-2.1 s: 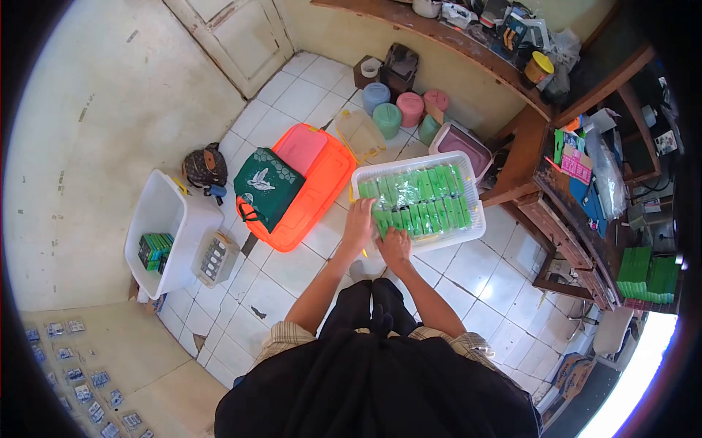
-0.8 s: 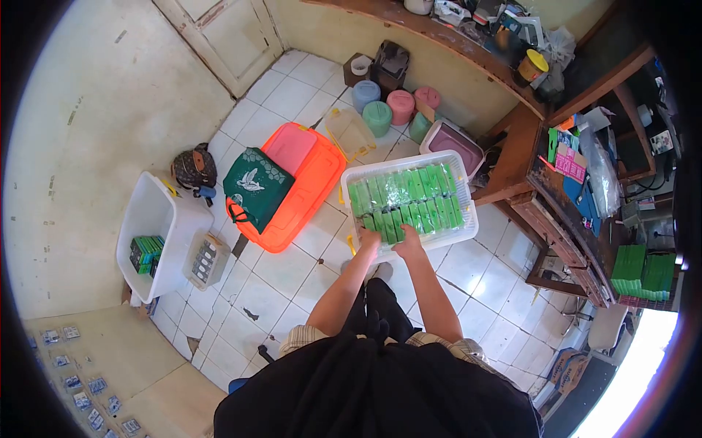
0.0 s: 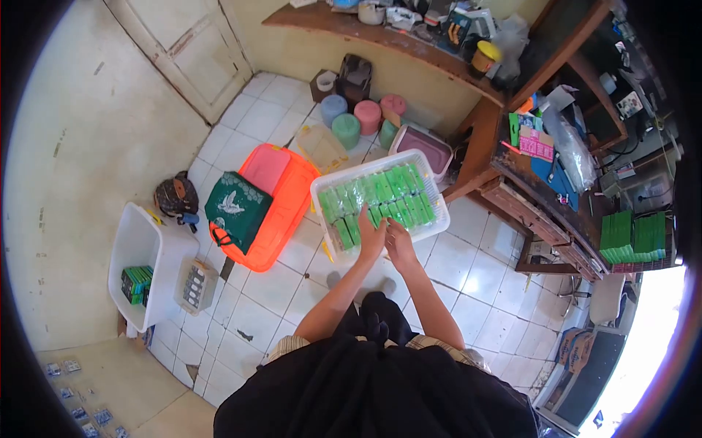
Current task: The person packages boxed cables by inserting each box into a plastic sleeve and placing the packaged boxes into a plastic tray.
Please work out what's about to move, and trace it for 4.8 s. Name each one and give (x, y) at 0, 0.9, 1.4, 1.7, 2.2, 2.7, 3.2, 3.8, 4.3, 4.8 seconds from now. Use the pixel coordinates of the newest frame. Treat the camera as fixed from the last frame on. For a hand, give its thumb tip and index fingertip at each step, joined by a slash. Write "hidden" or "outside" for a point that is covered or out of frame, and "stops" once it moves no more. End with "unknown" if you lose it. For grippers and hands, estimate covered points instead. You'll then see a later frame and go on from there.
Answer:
green and black cable box: (616, 230) (616, 230) (616, 230) (616, 230) (614, 231) (599, 223) (550, 169) (563, 175) stops
clear plastic sleeve: hidden hidden hidden hidden hidden hidden hidden hidden (574, 149) (592, 166)
left hand: (384, 220)/(363, 204) (434, 276)/(434, 274) (594, 267)/(595, 267) (628, 223)/(628, 213) (634, 220)/(634, 205) (612, 216)/(609, 205) (551, 180)/(545, 165) (587, 183)/(588, 172) (572, 189)/(575, 175) (599, 177)/(597, 172)
right hand: (388, 228)/(385, 221) (491, 352)/(488, 351) (575, 291)/(578, 289) (623, 259)/(632, 261) (619, 251)/(632, 252) (614, 250)/(625, 240) (573, 193)/(581, 182) (581, 189)/(582, 185) (574, 181)/(577, 179) (611, 178)/(610, 175)

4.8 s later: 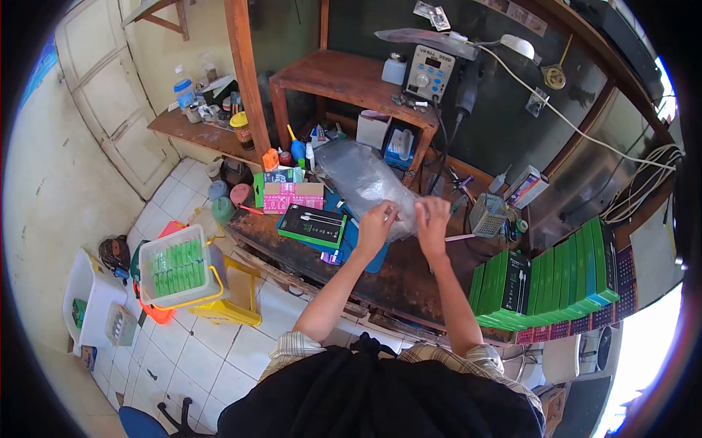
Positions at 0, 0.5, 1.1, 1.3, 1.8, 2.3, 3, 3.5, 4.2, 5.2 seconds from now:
green and black cable box: (313, 226) (313, 226) (313, 226) (313, 226) (313, 226) (314, 228) (303, 131) (277, 167) (290, 175) (285, 204)
clear plastic sleeve: (386, 201) (366, 185) (265, 214) (267, 219) (274, 230) (262, 242) (265, 241) (256, 255) (273, 257) (305, 277)
left hand: (398, 214)/(395, 208) (348, 198)/(343, 199) (225, 196)/(199, 168) (248, 199)/(242, 179) (243, 200)/(236, 193) (239, 213)/(234, 206) (251, 215)/(246, 207) (246, 216)/(239, 205) (248, 228)/(241, 220) (269, 262)/(263, 256)
right hand: (416, 207)/(420, 204) (384, 178)/(400, 142) (261, 180)/(261, 170) (263, 190)/(268, 177) (310, 188)/(310, 165) (324, 240)/(329, 210) (316, 152)/(310, 144) (288, 196)/(291, 174) (307, 213)/(308, 180) (306, 235)/(320, 196)

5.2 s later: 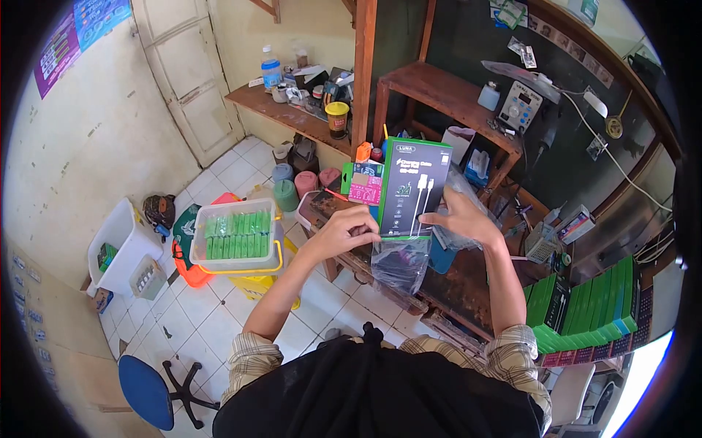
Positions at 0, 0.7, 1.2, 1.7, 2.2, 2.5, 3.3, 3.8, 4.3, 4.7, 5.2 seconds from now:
green and black cable box: (414, 189) (418, 176) (404, 173) (399, 191) (389, 226) (388, 226) (383, 216) (392, 225) (380, 229) (377, 231) (375, 233)
clear plastic sleeve: (399, 261) (388, 245) (388, 243) (391, 240) (386, 233) (385, 229) (386, 191) (393, 207) (379, 213) (377, 230) (376, 233)
left hand: (378, 239)/(373, 234) (384, 212)/(366, 179) (383, 202)/(362, 170) (387, 208)/(384, 147) (388, 192)/(384, 186) (390, 188)/(380, 170) (378, 184)/(376, 179) (379, 193)/(377, 197) (366, 191)/(358, 200) (358, 209)/(354, 217) (375, 240)/(357, 193)
right hand: (420, 221)/(431, 191) (420, 207)/(430, 176) (412, 211)/(428, 172) (413, 213)/(439, 154) (418, 194)/(421, 188) (419, 189)/(422, 183) (409, 176)/(409, 180) (409, 200)/(416, 192) (404, 195)/(405, 203) (397, 213)/(401, 221) (395, 218)/(396, 224)

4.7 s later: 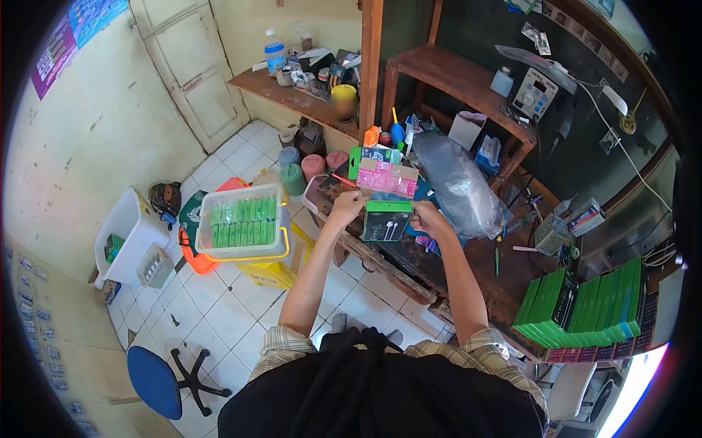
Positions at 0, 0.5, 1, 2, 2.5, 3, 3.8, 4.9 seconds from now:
green and black cable box: (386, 220) (384, 223) (381, 220) (205, 273) (193, 230) (221, 214) (221, 224) (212, 235)
clear plastic sleeve: (386, 218) (384, 222) (381, 220) (205, 273) (193, 230) (221, 214) (221, 224) (212, 235)
left hand: (366, 196)/(362, 204) (383, 229)/(365, 180) (375, 228)/(364, 212) (185, 289)/(198, 289) (172, 242)/(184, 243) (208, 232)/(213, 231) (209, 231)/(222, 235) (206, 233)/(200, 221)
right hand: (406, 201)/(410, 209) (405, 205)/(405, 212) (390, 225)/(396, 204) (221, 254)/(235, 230) (194, 225)/(198, 207) (220, 217)/(228, 206) (215, 227)/(227, 218) (215, 245)/(218, 232)

